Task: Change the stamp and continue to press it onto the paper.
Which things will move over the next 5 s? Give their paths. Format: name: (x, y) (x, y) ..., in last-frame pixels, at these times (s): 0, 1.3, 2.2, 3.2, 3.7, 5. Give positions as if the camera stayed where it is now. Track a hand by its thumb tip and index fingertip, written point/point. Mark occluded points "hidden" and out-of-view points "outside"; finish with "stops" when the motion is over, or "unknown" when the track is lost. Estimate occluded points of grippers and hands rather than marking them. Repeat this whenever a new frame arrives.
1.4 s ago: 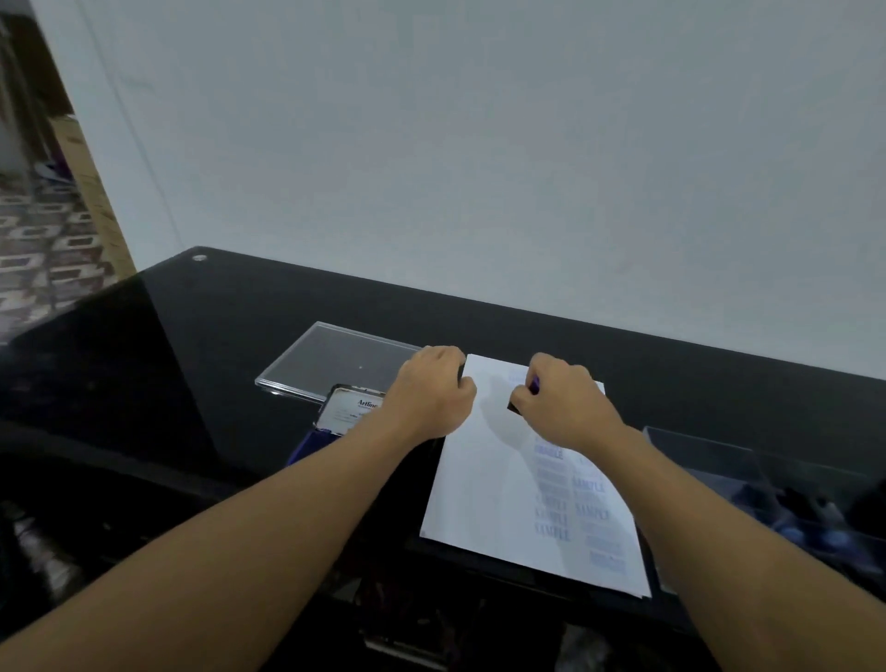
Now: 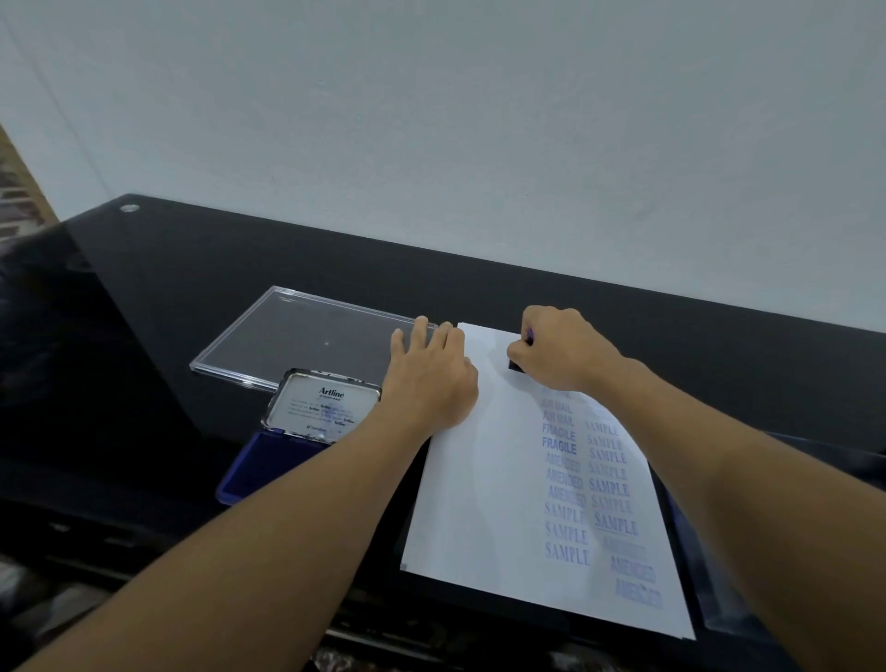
purple-handled rubber stamp: (523, 349) (513, 358) (511, 361) (564, 298) (570, 297) (611, 321)
left hand: (458, 356)/(452, 333) (459, 359)/(452, 331) (460, 358)/(452, 332) (459, 357)/(452, 334) (459, 358)/(452, 334) (443, 336)/(444, 336)
right hand: (517, 344)/(529, 346) (518, 347)/(524, 351) (517, 344)/(524, 347) (554, 294)/(567, 300) (561, 294)/(574, 303) (596, 314)/(616, 325)

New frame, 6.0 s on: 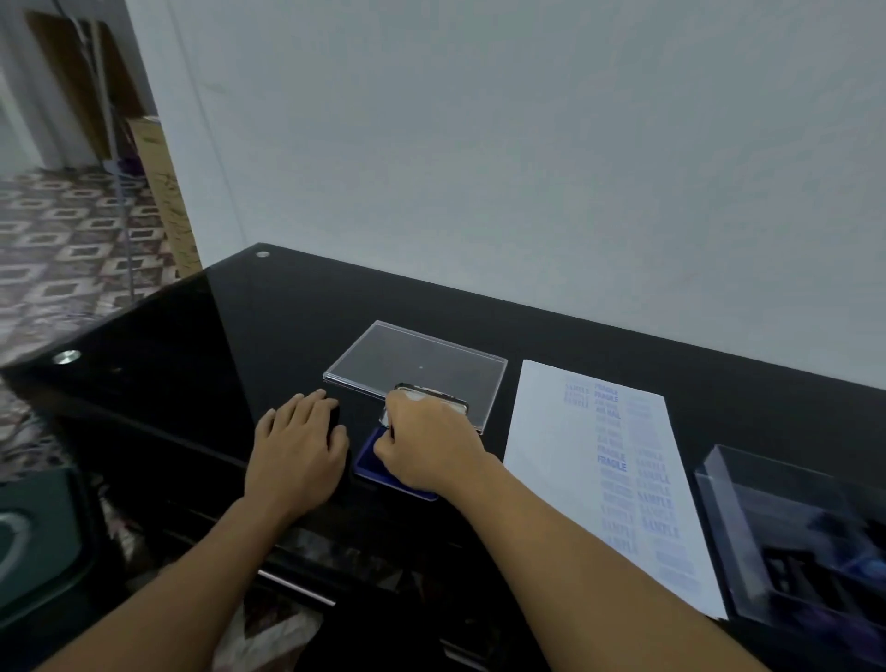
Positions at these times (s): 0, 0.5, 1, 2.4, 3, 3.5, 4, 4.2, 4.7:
purple-handled rubber stamp: hidden hidden hidden hidden (474, 437) (597, 443) (607, 390) (596, 390) (581, 394)
left hand: (336, 427)/(332, 402) (337, 427)/(332, 403) (338, 426)/(333, 402) (337, 425)/(333, 400) (364, 397)/(364, 384) (507, 395)/(502, 389) (524, 385)/(520, 365) (525, 390)/(520, 372) (526, 392)/(519, 376)
right hand: (384, 425)/(394, 420) (375, 431)/(382, 424) (378, 429)/(385, 425) (378, 430)/(386, 423) (460, 434)/(475, 441) (588, 436)/(602, 446) (597, 385)/(606, 391) (585, 387)/(596, 390) (573, 388)/(584, 391)

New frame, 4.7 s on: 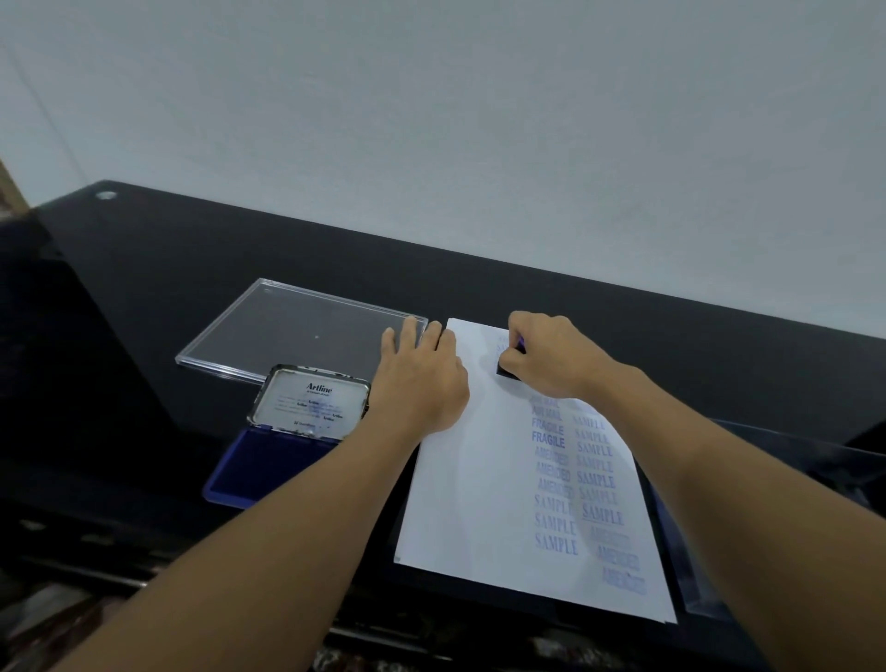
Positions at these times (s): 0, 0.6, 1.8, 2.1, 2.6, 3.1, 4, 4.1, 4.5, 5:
purple-handled rubber stamp: (514, 358) (504, 364) (502, 365) (503, 365) (533, 308) (549, 303) (795, 483) (786, 509) (772, 540) (745, 573)
left hand: (450, 359)/(442, 339) (452, 357)/(444, 334) (452, 357)/(444, 335) (452, 357)/(444, 335) (451, 357)/(445, 335) (451, 358)/(445, 335) (516, 372)/(503, 371) (554, 397)/(538, 386) (616, 501)/(586, 463) (617, 527)/(586, 474)
right hand: (504, 351)/(516, 353) (505, 354)/(517, 356) (506, 349)/(514, 353) (509, 350)/(516, 354) (524, 309)/(540, 312) (539, 298)/(553, 304) (795, 436)/(794, 465) (791, 461)/(788, 490) (748, 532)/(749, 538) (736, 570)/(713, 550)

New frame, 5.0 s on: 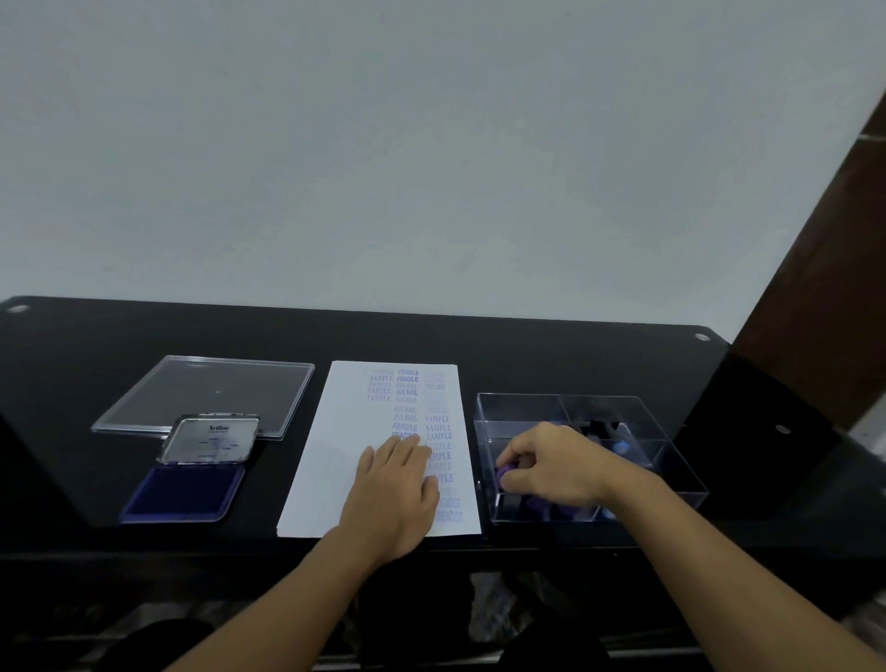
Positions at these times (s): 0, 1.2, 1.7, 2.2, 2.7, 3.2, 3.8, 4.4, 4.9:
purple-handled rubber stamp: (507, 478) (507, 502) (507, 502) (507, 502) (507, 502) (507, 502) hidden hidden hidden
blue-handled rubber stamp: hidden hidden (591, 445) (586, 452) (598, 411) (524, 388) (275, 426) (155, 448) hidden
left hand: (433, 472)/(428, 450) (438, 455)/(433, 436) (523, 415)/(517, 398) (529, 443)/(516, 416) (523, 421)/(516, 395) (379, 416)/(374, 382) (108, 464)/(112, 446) (89, 470)/(82, 444) (91, 473)/(84, 448)
right hand: (500, 477)/(495, 472) (551, 457)/(535, 469) (600, 402)/(587, 416) (584, 424)/(579, 452) (585, 402)/(590, 407) (513, 391)/(524, 393) (271, 423)/(285, 429) (148, 453)/(166, 449) (135, 463)/(148, 457)

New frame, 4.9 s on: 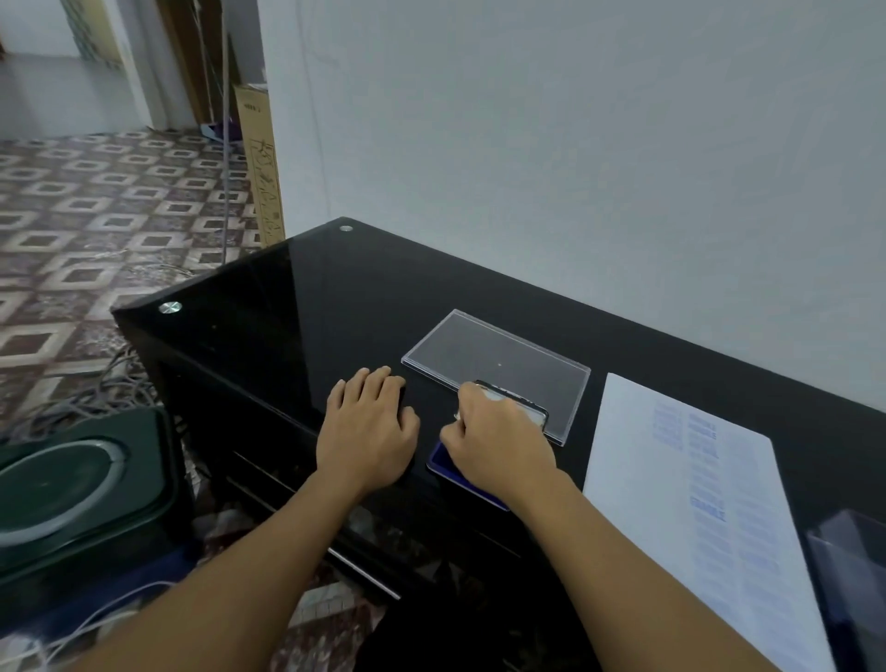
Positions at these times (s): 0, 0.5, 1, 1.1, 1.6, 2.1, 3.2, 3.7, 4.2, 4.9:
blue-handled rubber stamp: hidden hidden hidden hidden hidden (513, 440) (743, 456) (697, 438) (678, 433) (666, 441)
left hand: (408, 406)/(400, 378) (409, 404)/(401, 378) (408, 404)/(400, 377) (408, 404)/(400, 378) (408, 405)/(400, 377) (408, 406)/(400, 376) (623, 424)/(613, 406) (619, 436)/(606, 416) (622, 435)/(605, 422) (619, 434)/(603, 423)
right hand: (452, 418)/(463, 418) (451, 414)/(462, 414) (450, 418)/(460, 414) (453, 416)/(462, 414) (457, 417)/(465, 416) (494, 426)/(499, 424) (728, 447)/(743, 461) (683, 428)/(693, 437) (662, 428)/(674, 430) (667, 425)/(682, 434)

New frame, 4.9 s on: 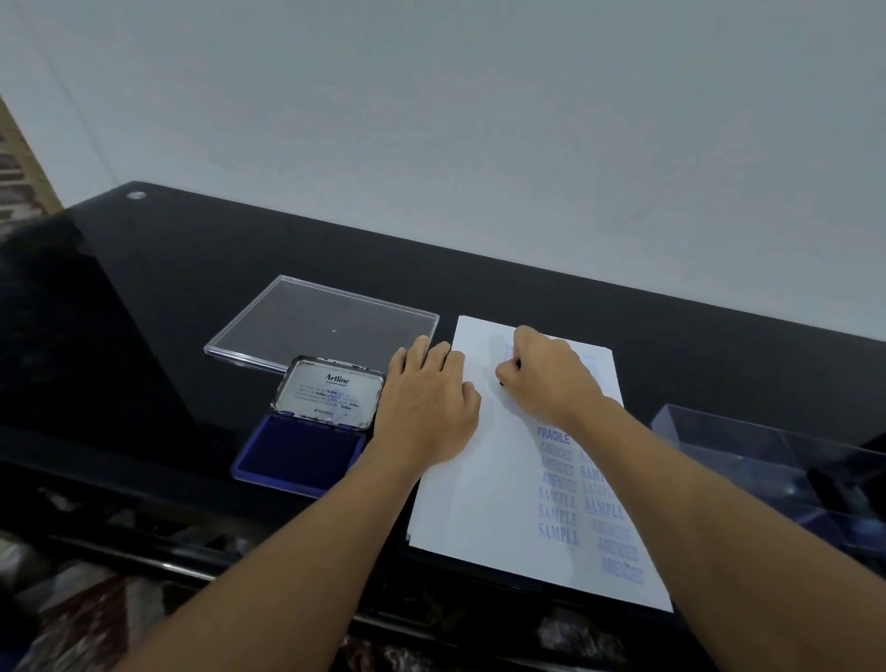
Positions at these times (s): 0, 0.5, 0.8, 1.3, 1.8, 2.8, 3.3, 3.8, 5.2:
blue-handled rubber stamp: (508, 377) (508, 376) (508, 376) (527, 342) (573, 302) (541, 383) (355, 431) (299, 417) hidden
left hand: (460, 381)/(453, 371) (463, 381)/(454, 371) (463, 382)/(454, 371) (460, 382)/(453, 371) (459, 384)/(453, 369) (334, 374)/(331, 335) (199, 415)/(193, 385) stops
right hand: (512, 359)/(524, 366) (511, 360)/(519, 365) (510, 357)/(519, 361) (525, 335)/(537, 342) (559, 301)/(570, 310) (530, 378)/(551, 389) (340, 432)/(361, 439) (289, 414)/(304, 419) (288, 407)/(291, 397)

